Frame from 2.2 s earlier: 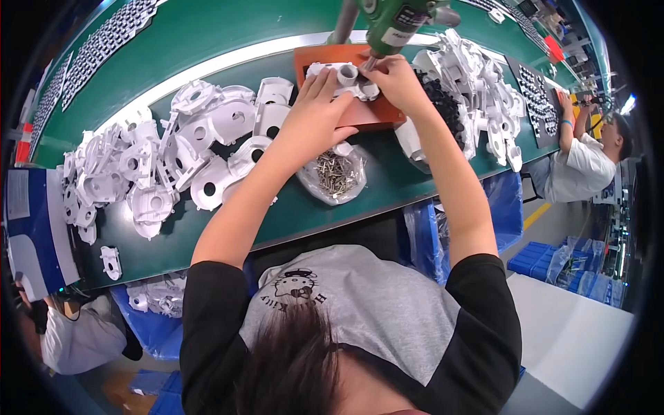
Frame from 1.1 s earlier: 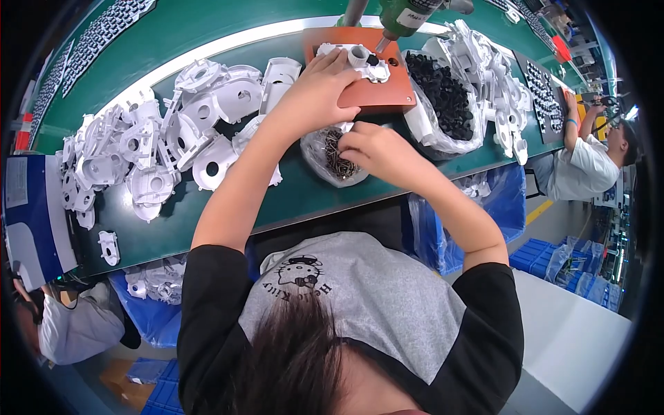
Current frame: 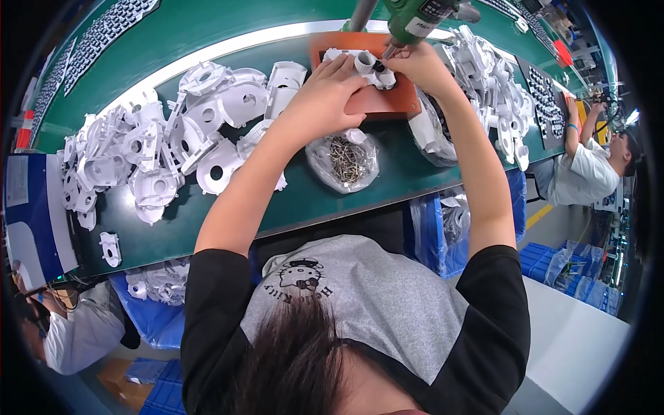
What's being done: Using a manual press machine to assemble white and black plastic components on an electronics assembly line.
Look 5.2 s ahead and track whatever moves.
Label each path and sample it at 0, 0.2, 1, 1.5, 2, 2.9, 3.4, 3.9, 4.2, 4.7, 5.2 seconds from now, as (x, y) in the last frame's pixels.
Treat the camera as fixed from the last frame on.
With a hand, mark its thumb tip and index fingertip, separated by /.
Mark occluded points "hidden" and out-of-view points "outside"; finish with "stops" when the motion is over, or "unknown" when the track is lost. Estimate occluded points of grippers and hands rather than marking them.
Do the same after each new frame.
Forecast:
white plastic housing with tube: (362, 67) (363, 68) (363, 70) (361, 68) (365, 68) (379, 142) (344, 128) (375, 149) (380, 151) (344, 183) (317, 149)
white ribbed plastic plate: hidden hidden hidden hidden hidden hidden (344, 128) (393, 151) (391, 157) (363, 181) (387, 154)
small black plastic insert: (379, 66) (379, 66) (379, 66) (379, 66) (379, 66) (388, 104) (385, 114) (382, 122) (381, 126) (380, 129) (380, 132)
press lever with red grip: hidden hidden hidden (503, 96) (550, 56) hidden hidden hidden hidden hidden hidden
left hand: (358, 113)/(366, 78) (358, 114)/(365, 79) (356, 117)/(362, 82) (354, 114)/(361, 80) (363, 76)/(359, 46) (388, 144)/(383, 88) (344, 102)/(409, 109) (383, 150)/(376, 134) (372, 125)/(367, 111) (332, 148)/(340, 150) (300, 111)/(319, 114)

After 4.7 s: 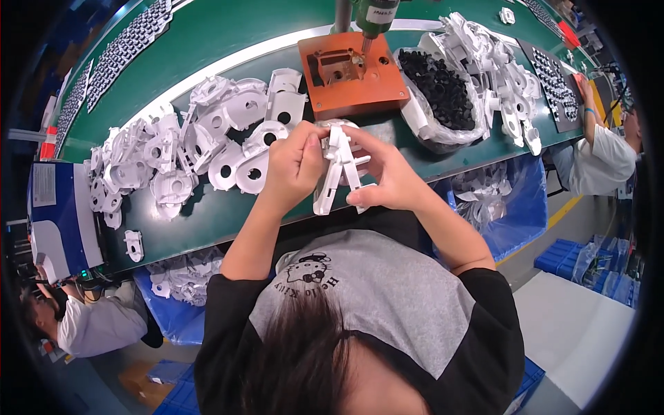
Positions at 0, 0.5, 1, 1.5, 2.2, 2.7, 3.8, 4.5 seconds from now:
white plastic housing with tube: (331, 169) (305, 140) (362, 150) (361, 164) (389, 162) (401, 185) (385, 182) (364, 165)
white ribbed plastic plate: (350, 166) (372, 139) (383, 147) hidden hidden hidden hidden hidden
small black plastic insert: (357, 114) (358, 117) (358, 120) (355, 136) hidden hidden (391, 156) (368, 147)
left hand: (316, 137)/(326, 139) (284, 107)/(305, 108) (345, 126)/(346, 122) (352, 140)/(345, 139) (294, 67)/(287, 53) (331, 144)/(339, 132) (381, 149)/(380, 147) (368, 171)/(365, 139)
right hand: (348, 200)/(335, 129) (365, 157)/(361, 104) (372, 162)/(344, 118) (378, 172)/(341, 138) (420, 172)/(362, 120) (434, 202)/(359, 132) (413, 197)/(365, 142) (363, 192)/(356, 131)

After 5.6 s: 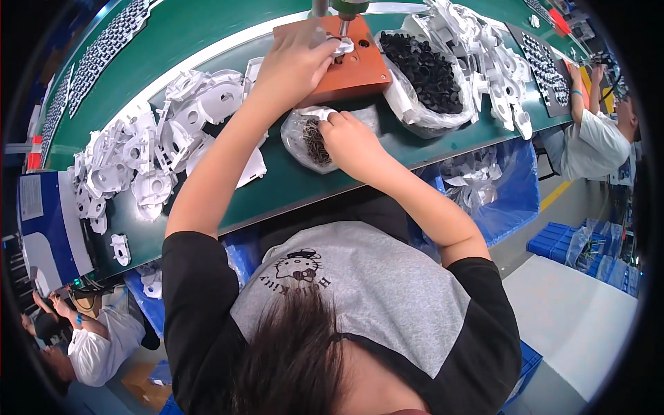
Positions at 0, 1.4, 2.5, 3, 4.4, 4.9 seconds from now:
white plastic housing with tube: (334, 47) (320, 50) (323, 50) (326, 49) (464, 120) (327, 50)
small metal pin: hidden hidden hidden (347, 38) (486, 127) hidden
left hand: (329, 62)/(338, 46) (330, 72)/(325, 56) (327, 76)/(320, 60) (333, 70)/(328, 52) (320, 63)/(318, 54) (334, 70)/(331, 60)
right hand: (331, 139)/(328, 131) (379, 71)/(385, 71) (368, 19)/(364, 9) (362, 37)/(348, 26) unknown

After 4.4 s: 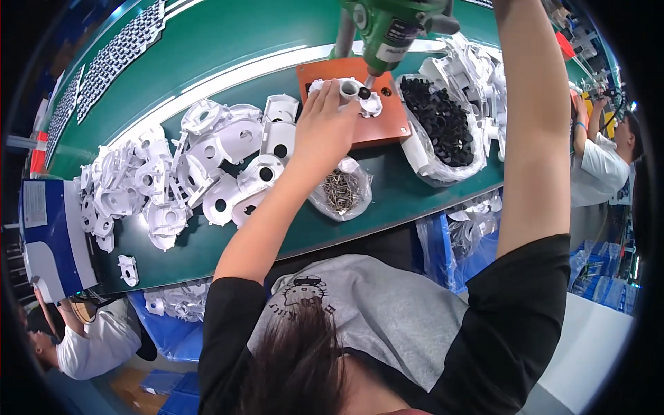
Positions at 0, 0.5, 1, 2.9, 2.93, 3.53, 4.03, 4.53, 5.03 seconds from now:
white plastic housing with tube: (350, 95) (225, 87) (227, 87) (233, 84) (231, 84) (229, 89) (232, 87) (225, 64) (253, 102)
small black plastic insert: (364, 93) (364, 93) (364, 93) (364, 93) (364, 93) (364, 93) (364, 93) (294, 119) (220, 155)
press lever with red grip: hidden hidden (324, 2) hidden hidden (315, 7) (311, 43) hidden hidden
left hand: (217, 141)/(210, 136) (231, 139)/(223, 133) (242, 142)/(223, 130) (215, 133)/(201, 116) (215, 133)/(201, 116) (216, 132)/(203, 116) (214, 134)/(200, 117) (214, 112)/(194, 90) (259, 150)/(210, 127)

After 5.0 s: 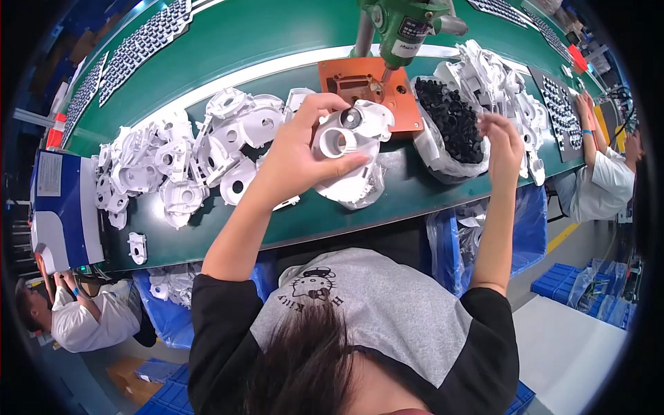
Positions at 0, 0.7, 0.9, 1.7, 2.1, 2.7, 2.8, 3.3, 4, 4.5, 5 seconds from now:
white plastic housing with tube: (350, 148) (296, 32) (279, 31) (279, 31) (279, 31) (279, 31) (279, 31) (279, 31) (279, 31) (279, 31) hidden
white plastic housing with tube: (299, 116) (299, 116) (299, 116) (278, 94) (372, 155) (390, 165) (392, 159) (371, 101) (382, 92) (376, 90) (367, 93)
white ribbed plastic plate: hidden (487, 73) (482, 65) (467, 95) (394, 133) (400, 156) (403, 152) hidden hidden hidden hidden
small black plastic insert: hidden hidden hidden hidden hidden hidden hidden hidden (455, 116) (431, 88) (383, 90)
left hand: (360, 157)/(343, 105) (289, 39)/(265, 18) (299, 79)/(284, 60) (298, 101)/(282, 83) (377, 169)/(368, 124) (395, 199)/(393, 159) (398, 194)/(400, 150) (355, 79)/(341, 82) (376, 105)/(369, 89) (360, 106)/(360, 96) (376, 138)/(366, 107)
right hand: (494, 124)/(485, 113) (490, 83)/(492, 71) (480, 56)/(495, 63) (475, 123)/(530, 78) (389, 166)/(403, 90) (401, 122)/(392, 115) (405, 123)/(391, 116) (453, 117)/(455, 103) (451, 119)/(455, 114) (436, 91)/(435, 87) (386, 85)/(387, 83)

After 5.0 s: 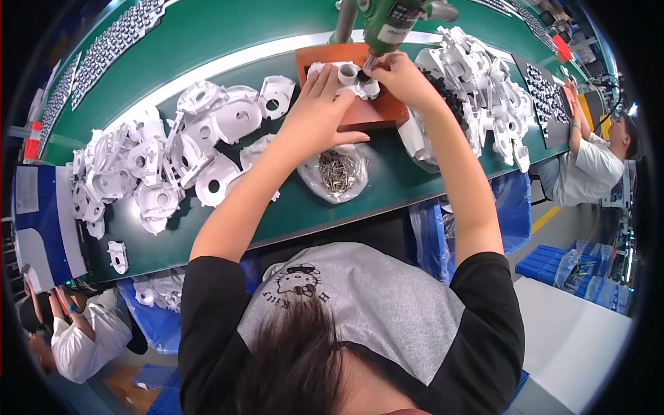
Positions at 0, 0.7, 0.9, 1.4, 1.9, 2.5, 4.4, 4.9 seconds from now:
white plastic housing with tube: (348, 80) (350, 77) (352, 76) (352, 78) (352, 78) (350, 79) (339, 80) (322, 51)
small metal pin: hidden hidden hidden hidden (353, 166) (372, 67) hidden hidden
left hand: (357, 126)/(346, 94) (354, 122)/(350, 87) (353, 124)/(348, 86) (353, 120)/(345, 88) (353, 122)/(345, 87) (353, 123)/(350, 83) (344, 117)/(325, 73) (320, 47)/(307, 33)
right hand: (366, 70)/(368, 68) (373, 72)/(383, 62) (375, 74)/(388, 65) (331, 185)/(333, 179) (357, 162)/(358, 157) (380, 64)/(382, 60) (554, 204)/(519, 188) (503, 36)/(497, 25)

